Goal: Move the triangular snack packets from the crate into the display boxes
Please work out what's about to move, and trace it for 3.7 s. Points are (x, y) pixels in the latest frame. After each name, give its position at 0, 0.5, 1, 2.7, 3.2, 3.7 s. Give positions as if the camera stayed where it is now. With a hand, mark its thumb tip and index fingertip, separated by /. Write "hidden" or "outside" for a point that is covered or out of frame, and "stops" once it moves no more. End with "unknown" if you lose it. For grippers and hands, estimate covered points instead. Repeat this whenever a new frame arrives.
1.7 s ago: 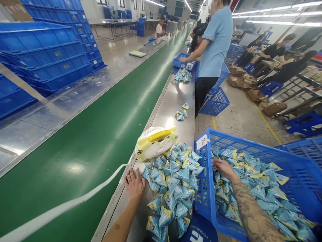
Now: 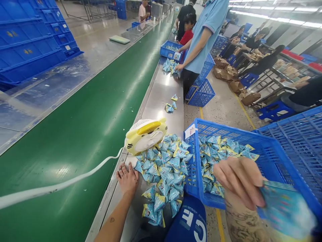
blue and yellow triangular snack packet: (287, 210) (179, 187) (190, 183) hidden hidden hidden
right hand: (247, 179)/(235, 180) (176, 171)/(177, 175) (184, 168)/(183, 171) (193, 178)/(192, 175) unknown

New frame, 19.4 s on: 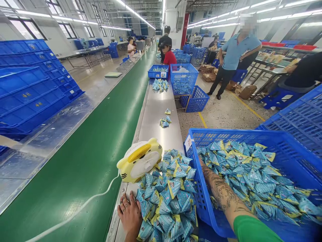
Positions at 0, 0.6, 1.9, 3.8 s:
right hand: (187, 152)/(190, 155) (196, 164)/(194, 166) (205, 161)/(207, 157) unknown

